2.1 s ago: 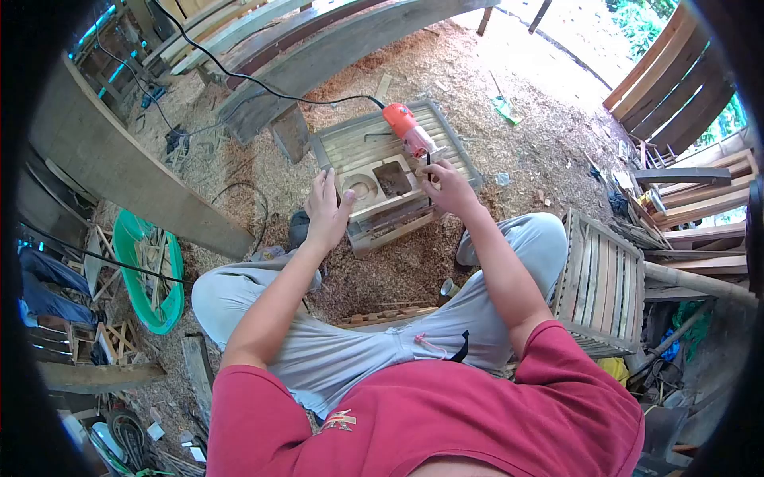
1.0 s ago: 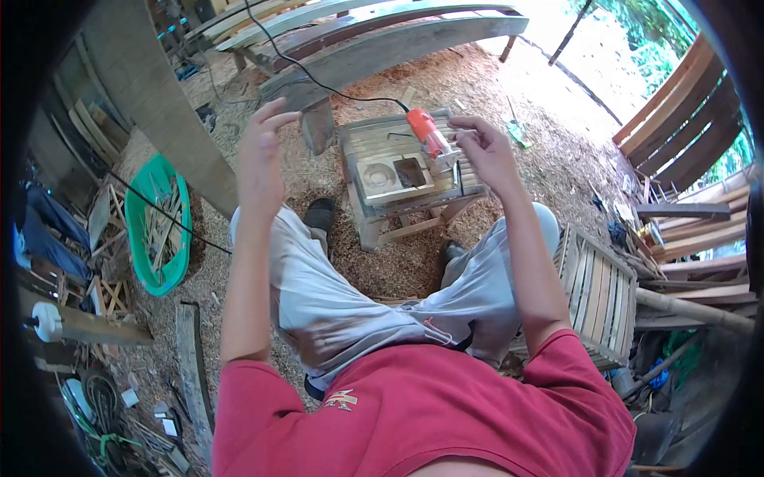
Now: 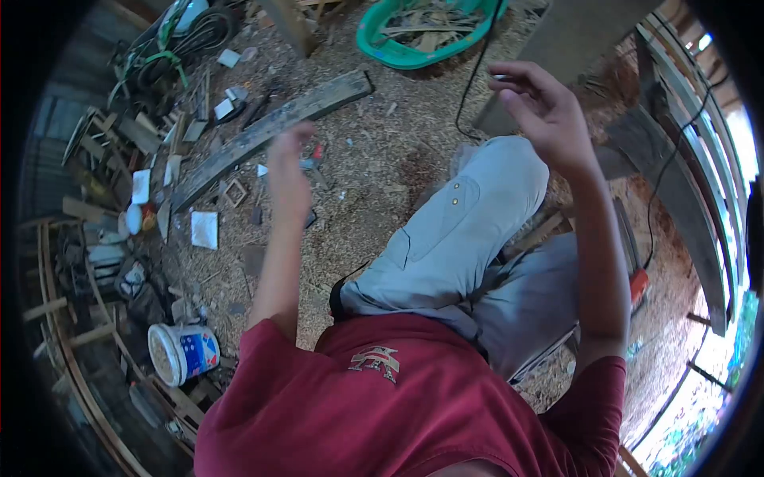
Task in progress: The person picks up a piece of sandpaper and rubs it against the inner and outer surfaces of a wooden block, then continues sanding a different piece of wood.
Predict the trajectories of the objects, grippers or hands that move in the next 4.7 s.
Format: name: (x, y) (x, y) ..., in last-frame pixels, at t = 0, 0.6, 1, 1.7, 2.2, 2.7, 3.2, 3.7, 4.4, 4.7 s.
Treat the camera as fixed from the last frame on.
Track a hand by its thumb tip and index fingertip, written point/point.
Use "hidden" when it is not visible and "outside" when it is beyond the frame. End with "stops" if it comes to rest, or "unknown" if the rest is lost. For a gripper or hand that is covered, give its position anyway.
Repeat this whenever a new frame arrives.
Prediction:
folded dark sandpaper: hidden (255, 216) (255, 216) (255, 216) (255, 216) (257, 212) (223, 194) (651, 187) (661, 379) (632, 309)
left hand: (287, 135)/(310, 131) (315, 255)/(311, 262) (297, 300)/(295, 304) (260, 283)/(259, 283) (261, 231)/(253, 231) (263, 217)/(251, 216) (234, 197)/(209, 201) (428, 139)/(419, 105) (568, 282)/(604, 245) (565, 281)/(605, 250)
right hand: (502, 97)/(491, 71) (440, 91)/(432, 74) (490, 67)/(484, 55) (259, 113)/(251, 109) (208, 200)/(208, 194) (251, 182)/(248, 178) (220, 186)/(220, 180) (648, 206)/(668, 191) (656, 388)/(678, 380) (629, 312)/(639, 305)

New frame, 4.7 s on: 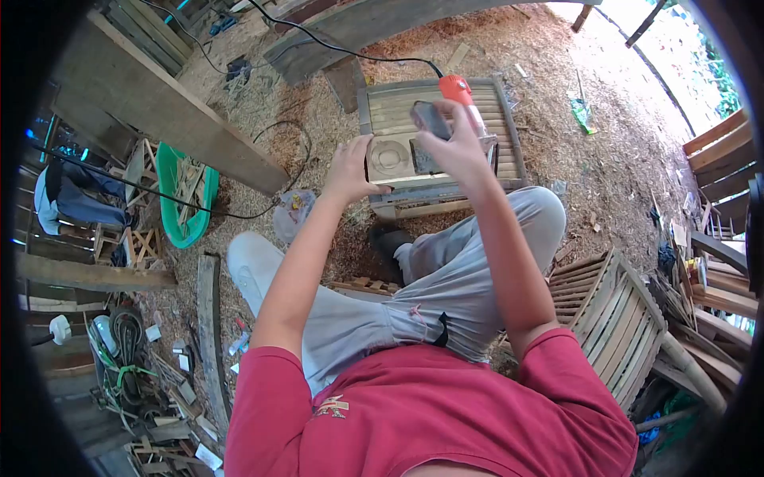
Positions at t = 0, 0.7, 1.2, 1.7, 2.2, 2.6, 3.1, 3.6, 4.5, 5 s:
folded dark sandpaper: (431, 120) (410, 171) (382, 177) (437, 164) (402, 168) (432, 165) (387, 174) (381, 153) stops
carved wooden block with round and square recesses: (406, 160) (409, 159) (421, 157) (419, 159) (418, 156) (418, 159) (420, 157) (417, 153) (416, 155) (415, 159)
left hand: (387, 191)/(371, 135) (369, 193)/(373, 137) (390, 196)/(379, 140) (396, 198)/(381, 137) (400, 195)/(383, 135) (401, 196)/(385, 136) (396, 193)/(385, 137) (396, 192)/(383, 135) (399, 199)/(381, 140) (399, 198)/(382, 140)
right hand: (422, 130)/(436, 108) (411, 183)/(414, 164) (382, 189)/(387, 173) (431, 175)/(439, 161) (401, 181)/(406, 166) (427, 176)/(434, 163) (386, 189)/(389, 173) (383, 168)/(383, 152) (397, 165)/(391, 155) (388, 164)/(387, 144)

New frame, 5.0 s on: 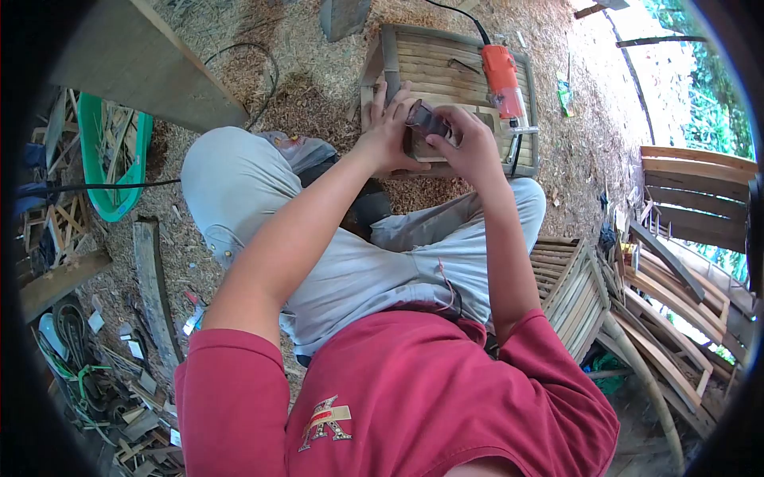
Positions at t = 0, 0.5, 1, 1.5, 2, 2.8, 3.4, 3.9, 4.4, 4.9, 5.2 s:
folded dark sandpaper: (426, 120) (426, 116) (442, 132) (421, 142) (417, 138) (421, 107) (461, 107) (461, 152) (464, 153) (460, 130) (453, 137)
right hand: (434, 140)/(438, 115) (429, 131)/(434, 100) (447, 142)/(446, 124) (425, 157)/(431, 129) (428, 154)/(425, 130) (428, 121)/(434, 100) (457, 121)/(467, 100) (456, 165)/(465, 146) (463, 168)/(469, 150) (458, 141)/(465, 124) (452, 149)/(458, 130)

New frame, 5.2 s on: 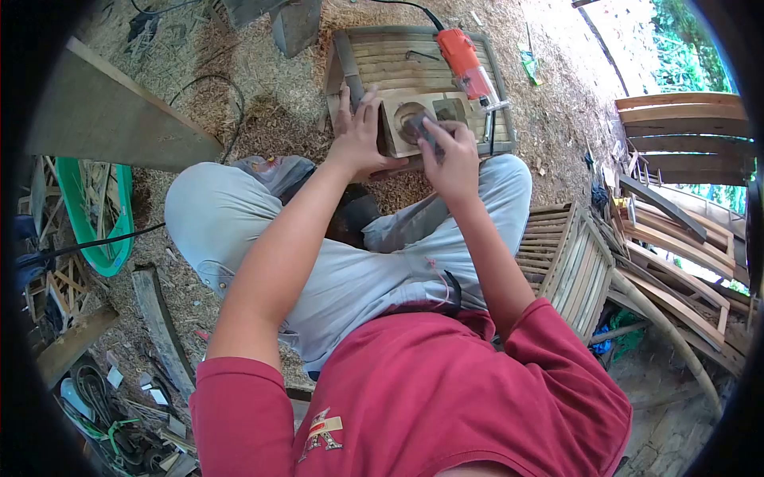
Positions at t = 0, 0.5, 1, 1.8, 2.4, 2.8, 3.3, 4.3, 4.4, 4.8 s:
folded dark sandpaper: (423, 128) (422, 112) (410, 127) (410, 124) (399, 130) (413, 130) (408, 135) (408, 135) (414, 138) (417, 134)
right hand: (424, 140)/(426, 119) (420, 123)/(426, 103) (415, 142)/(414, 120) (420, 141)/(414, 120) (398, 132)/(403, 122) (414, 133)/(412, 122) (407, 146)/(408, 126) (417, 146)/(410, 125) stops

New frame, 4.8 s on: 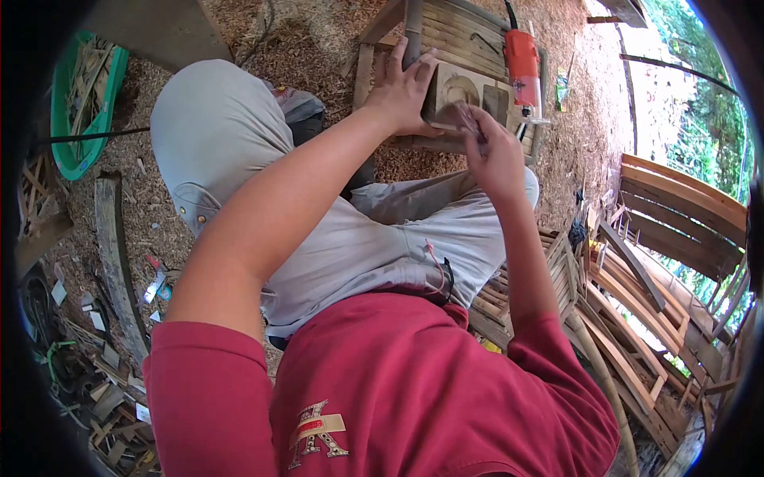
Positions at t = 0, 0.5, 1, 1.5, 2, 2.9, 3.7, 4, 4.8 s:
folded dark sandpaper: (466, 118) (453, 104) (468, 106) (458, 109) (455, 116) (462, 105) (464, 110) (465, 113) (465, 81)
right hand: (465, 129)/(467, 108) (451, 117)/(458, 97) (463, 116)/(466, 96) (462, 123)/(466, 99) (462, 134)/(464, 107) (466, 115)/(470, 95) (463, 119)/(470, 100) (462, 122)/(468, 102) (461, 88)/(470, 89)

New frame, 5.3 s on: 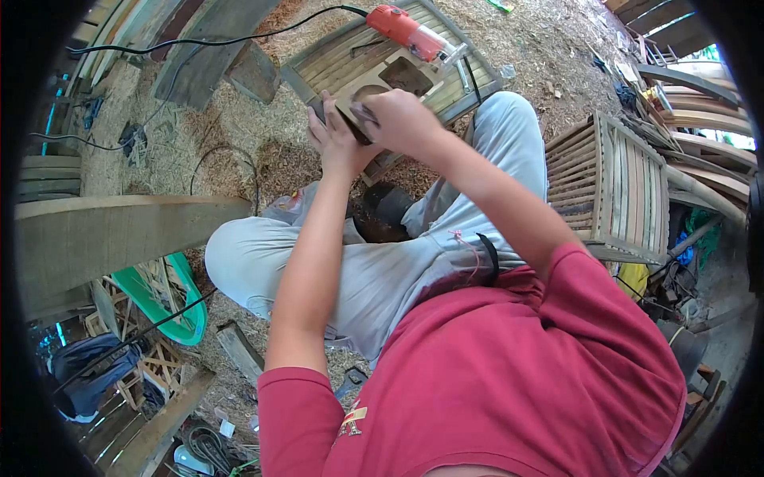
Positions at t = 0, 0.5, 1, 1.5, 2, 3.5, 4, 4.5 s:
folded dark sandpaper: (363, 114) (375, 115) (390, 114) (398, 88) (396, 96) (386, 85) (363, 84) (365, 81)
right hand: (366, 122)/(373, 117) (386, 119)/(371, 106) (400, 115)/(380, 109) (403, 68)/(393, 59) (402, 104)/(387, 89) (402, 96)/(378, 86) (381, 89)/(355, 79) (385, 90)/(359, 85)

